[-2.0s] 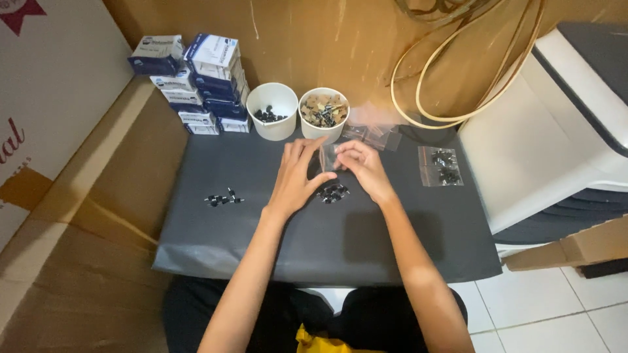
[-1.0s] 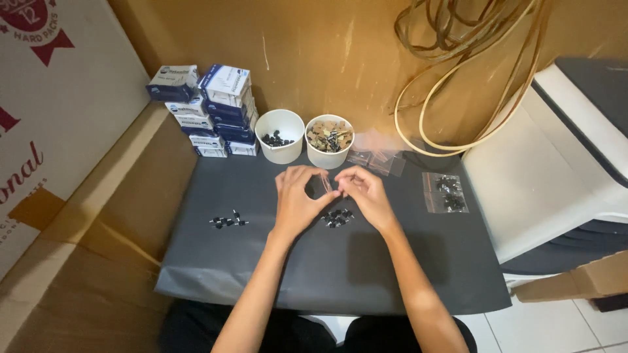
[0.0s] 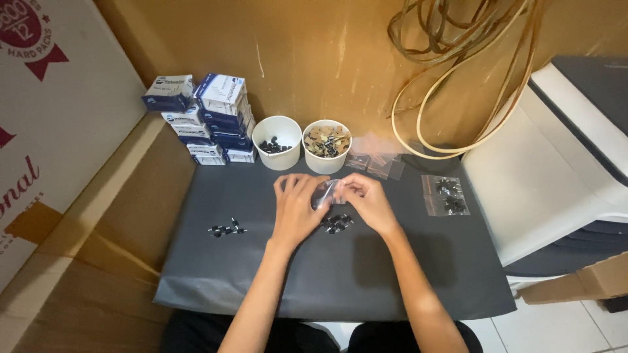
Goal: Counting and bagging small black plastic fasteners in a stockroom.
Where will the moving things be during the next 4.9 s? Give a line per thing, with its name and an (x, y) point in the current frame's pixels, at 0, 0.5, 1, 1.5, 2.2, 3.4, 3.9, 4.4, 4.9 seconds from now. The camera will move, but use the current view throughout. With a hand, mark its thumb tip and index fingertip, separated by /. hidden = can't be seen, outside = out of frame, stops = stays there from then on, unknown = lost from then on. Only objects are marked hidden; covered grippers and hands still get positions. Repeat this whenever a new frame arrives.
small clear zip bag: (329, 193) (327, 184) (326, 187) (333, 193) (338, 201) (326, 182) (315, 179) (322, 201) (326, 210)
small black plastic fastener: hidden hidden hidden hidden hidden hidden (349, 215) (346, 181) (337, 195)
left hand: (330, 199)/(328, 179) (303, 176)/(314, 177) (308, 178)/(314, 181) (343, 212)/(338, 175) (347, 216)/(345, 188) (336, 191)/(327, 171) (321, 180)/(325, 170) (312, 186)/(338, 193) (321, 194)/(345, 209)
right hand: (339, 192)/(334, 186) (340, 195)/(340, 188) (339, 192)/(338, 189) (341, 193)/(341, 189) (338, 200)/(338, 192) (349, 191)/(345, 182) (353, 222)/(349, 214) (342, 191)/(345, 174) (342, 197)/(341, 191)

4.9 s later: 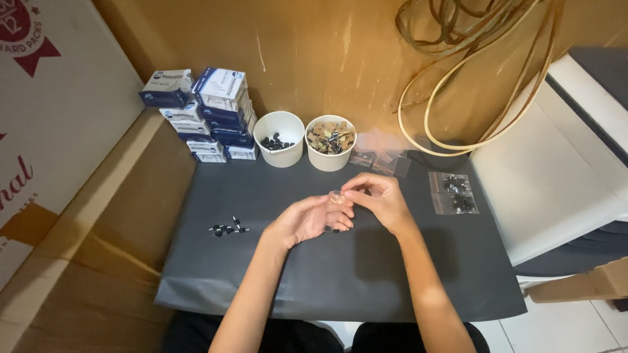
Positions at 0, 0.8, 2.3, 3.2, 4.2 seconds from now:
small clear zip bag: (329, 209) (316, 190) (319, 189) (324, 195) (315, 185)
small black plastic fastener: hidden hidden (346, 192) (341, 180) hidden
left hand: (324, 193)/(348, 209) (310, 164)/(338, 175) (310, 168)/(339, 171) (323, 179)/(343, 186) (302, 164)/(331, 167)
right hand: (345, 196)/(344, 190) (351, 176)/(348, 166) (349, 192)/(346, 189) (346, 181)/(345, 177) (350, 214)/(347, 212)

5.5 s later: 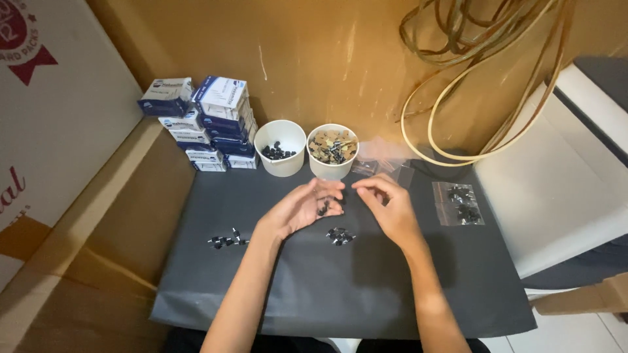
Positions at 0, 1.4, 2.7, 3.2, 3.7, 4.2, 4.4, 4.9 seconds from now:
small clear zip bag: (326, 201) (311, 194) (332, 208) (331, 211) (333, 210) (296, 191) (303, 192) (301, 189)
small black plastic fastener: hidden (334, 221) (357, 188) (349, 194) (354, 197) (334, 220) stops
left hand: (314, 179)/(341, 187) (298, 171)/(331, 170) (329, 192)/(351, 195) (331, 193)/(351, 201) (332, 192)/(353, 196) (264, 168)/(301, 160) (277, 170)/(313, 164) (275, 168)/(311, 161)
right hand: (359, 191)/(354, 187) (346, 225)/(344, 220) (366, 186)/(376, 172) (357, 192)/(366, 177) (360, 190)/(357, 176) (355, 189)/(347, 190) (352, 198)/(346, 198) (338, 219)/(336, 216)

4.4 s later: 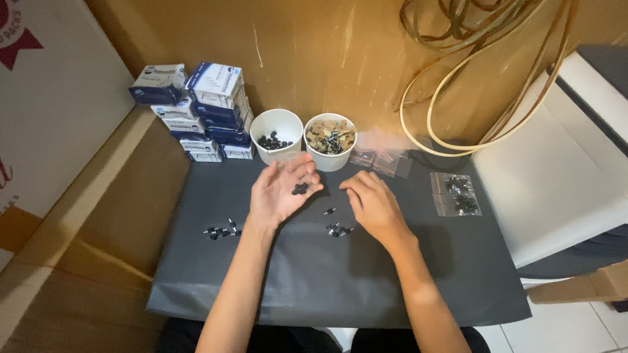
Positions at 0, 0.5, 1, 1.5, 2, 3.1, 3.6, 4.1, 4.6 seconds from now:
small clear zip bag: (298, 182) (296, 179) (300, 180) (315, 195) (319, 199) (307, 185) (319, 195) (320, 198) (324, 200)
small black plastic fastener: (330, 211) (328, 211) (330, 205) (348, 179) hidden hidden hidden hidden hidden
small black plastic fastener: hidden hidden hidden hidden hidden (332, 231) (348, 181) (350, 176) (346, 180)
left hand: (271, 160)/(309, 155) (270, 158)/(306, 151) (278, 156)/(312, 153) (316, 174)/(336, 181) (323, 178)/(341, 183) (289, 160)/(324, 159) (314, 175)/(341, 179) (317, 179)/(340, 182) (323, 184)/(344, 187)
right hand: (349, 189)/(343, 189) (334, 210)/(332, 207) (334, 206)/(338, 206) (356, 182)/(356, 183) (345, 184)/(340, 183) (332, 232)/(331, 229) (353, 182)/(354, 175) (358, 177)/(355, 173) (355, 175)/(350, 175)

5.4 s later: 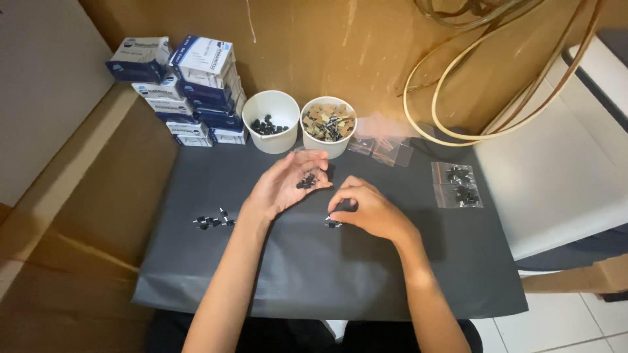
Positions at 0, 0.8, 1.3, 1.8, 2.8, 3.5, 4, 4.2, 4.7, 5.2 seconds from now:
small clear zip bag: (307, 176) (318, 177) (320, 193) (321, 185) (313, 175) (327, 182) (344, 170) stops
small black plastic fastener: (330, 218) (344, 171) (340, 177) hidden hidden hidden hidden hidden hidden hidden
left hand: (290, 151)/(324, 152) (310, 172)/(335, 160) (325, 181)/(343, 186) (313, 168)/(340, 165) (296, 154)/(326, 152) (314, 157)/(342, 162) (338, 180)/(336, 173) (341, 183)/(339, 177) (337, 175)/(338, 176) (335, 179)/(337, 176)
right hand: (334, 220)/(333, 212) (351, 172)/(348, 165) (347, 173)/(346, 172) (361, 164)/(357, 161) (346, 189)/(344, 187) (340, 190)/(337, 188) (352, 174)/(348, 170) (347, 178)/(346, 169) stops

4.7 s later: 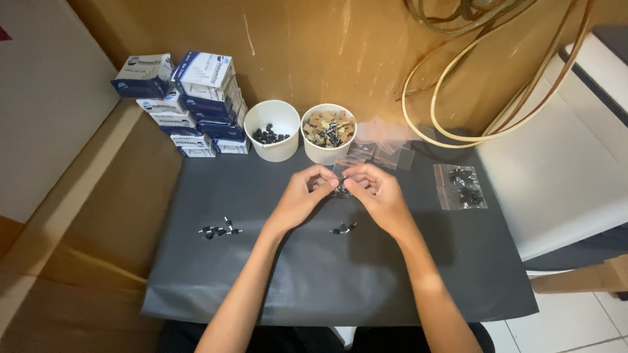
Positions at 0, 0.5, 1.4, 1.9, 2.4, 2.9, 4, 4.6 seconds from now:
small clear zip bag: (341, 180) (342, 179) (342, 175) (342, 178) (341, 173) (340, 173) (313, 188) (315, 190)
small black plastic fastener: hidden hidden hidden hidden hidden hidden (341, 229) (341, 197)
left hand: (338, 183)/(339, 183) (335, 186)/(337, 183) (335, 190)/(336, 184) (335, 187)/(337, 184) (330, 181)/(338, 180) (331, 177)/(336, 174) (290, 152)/(333, 170) (306, 159)/(337, 175)
right hand: (346, 184)/(345, 174) (346, 184)/(347, 174) (340, 191)/(350, 172) (346, 185)/(350, 167) (348, 185)/(352, 167) (343, 191)/(350, 168) (345, 231)/(340, 225) (349, 199)/(347, 194)

